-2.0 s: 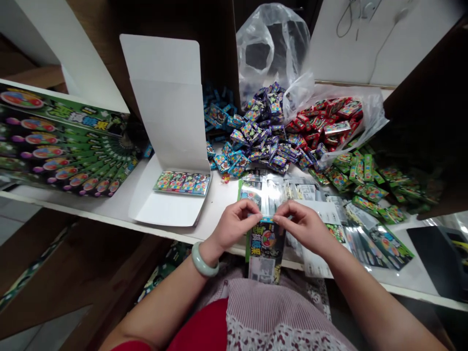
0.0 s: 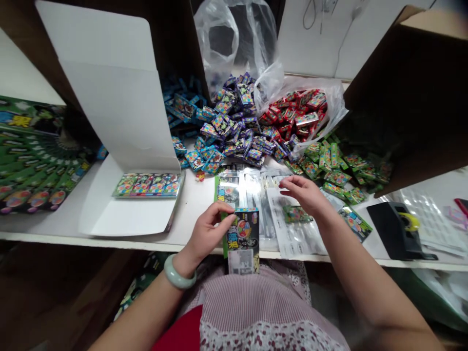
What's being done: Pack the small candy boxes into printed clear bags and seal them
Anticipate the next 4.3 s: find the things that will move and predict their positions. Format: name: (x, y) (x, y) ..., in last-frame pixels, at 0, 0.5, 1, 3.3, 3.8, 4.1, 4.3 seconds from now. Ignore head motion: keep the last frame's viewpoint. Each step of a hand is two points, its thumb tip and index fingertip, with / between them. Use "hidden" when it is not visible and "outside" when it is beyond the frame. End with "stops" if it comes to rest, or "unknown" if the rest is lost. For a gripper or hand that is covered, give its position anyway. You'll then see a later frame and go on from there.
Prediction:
filled printed clear candy bag: (243, 241) (247, 242) (247, 242) (149, 193) (149, 179) stops
left hand: (234, 217)/(233, 214) (236, 215)/(236, 215) (241, 221)/(237, 210) (162, 228)/(156, 212) unknown
right hand: (280, 183)/(282, 189) (240, 209)/(246, 212) (240, 211)/(243, 209) unknown

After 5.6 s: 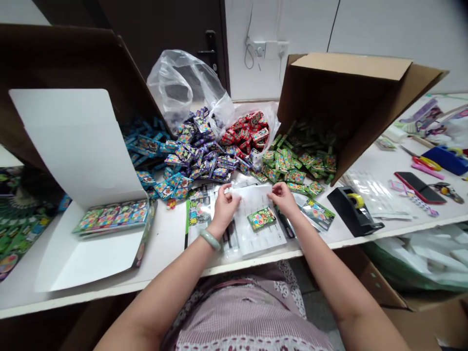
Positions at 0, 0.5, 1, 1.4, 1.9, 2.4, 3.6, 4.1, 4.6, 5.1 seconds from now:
white sticker sheet: (257, 220) (257, 221) (261, 223) (262, 227) stops
left hand: (241, 197)/(234, 188) (242, 201)/(242, 193) (244, 204)/(244, 204) (245, 204)/(243, 206) (246, 206)/(243, 209) (251, 206)/(249, 206) (250, 206)/(247, 208) (245, 207)/(241, 211) stops
right hand: (268, 192)/(273, 188) (266, 198)/(265, 194) (269, 201)/(269, 201) (268, 202)/(271, 204) (267, 205)/(270, 206) (263, 208)/(267, 207) (258, 206)/(263, 207) (259, 207)/(265, 209) (260, 207)/(267, 209) (263, 208)/(264, 200)

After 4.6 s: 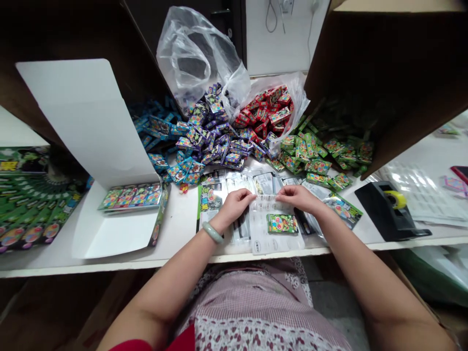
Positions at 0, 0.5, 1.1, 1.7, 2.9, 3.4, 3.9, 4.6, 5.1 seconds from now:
white sticker sheet: (276, 225) (276, 223) (284, 222) (273, 229) (234, 253) stops
small green candy box: (282, 224) (282, 224) (290, 223) (270, 224) hidden (274, 228) stops
printed clear bag: (211, 199) (211, 199) (211, 199) (206, 213) (163, 195) (199, 234) (267, 189) (258, 193) (260, 191)
printed clear bag: hidden hidden hidden hidden (196, 210) (196, 210) (215, 204) (198, 224) (178, 226)
left hand: (256, 197)/(252, 202) (256, 197)/(253, 199) (261, 198)/(260, 200) (201, 199)/(200, 197) (163, 201)/(169, 198) (188, 220)/(198, 219) (220, 195)/(221, 183) (199, 213)/(215, 213) (188, 212)/(189, 207)
right hand: (275, 198)/(282, 201) (278, 199)/(279, 191) (291, 233)/(287, 220) (281, 225)/(277, 219) (223, 214)/(214, 208) (217, 226)/(214, 224) (281, 201)/(282, 195) (271, 203)/(272, 197) (273, 200)/(275, 195)

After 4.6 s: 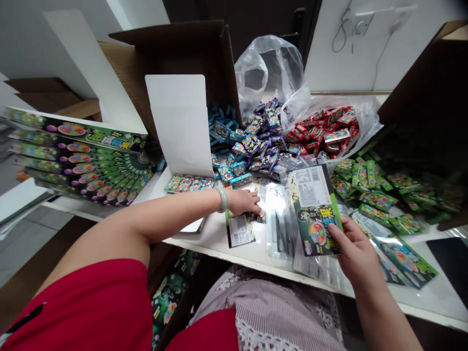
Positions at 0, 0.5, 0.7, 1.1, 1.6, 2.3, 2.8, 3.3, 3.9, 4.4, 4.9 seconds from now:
printed clear bag: (316, 211) (318, 209) (336, 201) (308, 212) (259, 232) (264, 218) (259, 228) (265, 250) (272, 271) (266, 277) (265, 279)
printed clear bag: (240, 222) (227, 220) (250, 200) (266, 219) (267, 212) (268, 204) stops
left hand: (242, 212)/(257, 216) (235, 209)/(238, 205) (248, 192)/(244, 187) (256, 209)/(249, 205) (253, 215)/(255, 215) (251, 220)/(261, 210) (254, 215)/(255, 207) (257, 221)/(249, 196) (260, 231)/(265, 221) (255, 231)/(259, 236) (260, 235)/(258, 233)
right hand: (329, 224)/(327, 218) (330, 222)/(329, 217) (344, 218)/(344, 213) (320, 224)/(320, 219) (288, 218)/(287, 203) (272, 217)/(266, 215) (267, 229)/(274, 230) (281, 255)/(285, 234) (293, 241)/(292, 230) (288, 238)/(290, 247) (281, 244)/(283, 243)

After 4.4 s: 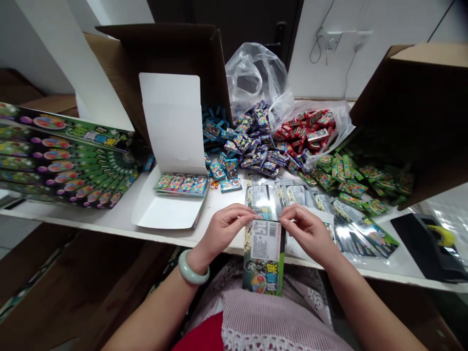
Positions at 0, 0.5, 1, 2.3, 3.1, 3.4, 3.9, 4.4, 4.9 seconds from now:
printed clear bag: (264, 256) (263, 256) (260, 259) (268, 248) (266, 246) (266, 246) (273, 249) (269, 253) (267, 251)
left hand: (252, 217)/(255, 221) (257, 219)/(255, 218) (253, 220)/(250, 225) (260, 217)/(259, 217) (260, 213)/(257, 212) (260, 213)/(257, 212) (269, 218)/(267, 217) stops
right hand: (281, 220)/(283, 228) (276, 225)/(278, 224) (271, 225)/(270, 227) (309, 212)/(301, 206) (330, 212)/(328, 212) (331, 214)/(328, 215) (326, 207)/(325, 212) (273, 214)/(279, 220) (276, 213)/(277, 217)

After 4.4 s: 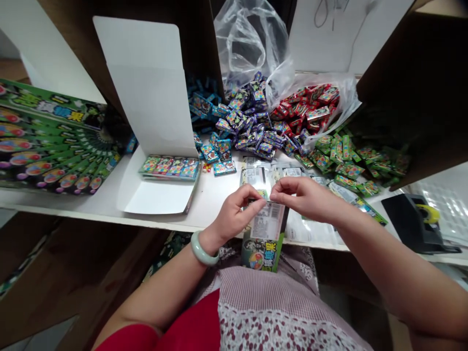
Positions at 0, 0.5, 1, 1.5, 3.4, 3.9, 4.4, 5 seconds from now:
printed clear bag: (264, 236) (263, 234) (261, 236) (261, 234) hidden (236, 200) (236, 200) (241, 201)
small green candy box: hidden hidden hidden hidden (338, 185) (279, 195) (261, 197) (288, 196)
right hand: (270, 197)/(275, 203) (273, 195)/(274, 200) (280, 198)/(281, 204) (266, 193)/(270, 199) (355, 179)/(345, 174) (292, 187)/(286, 177) (274, 220)/(274, 189) (293, 212)/(293, 186)

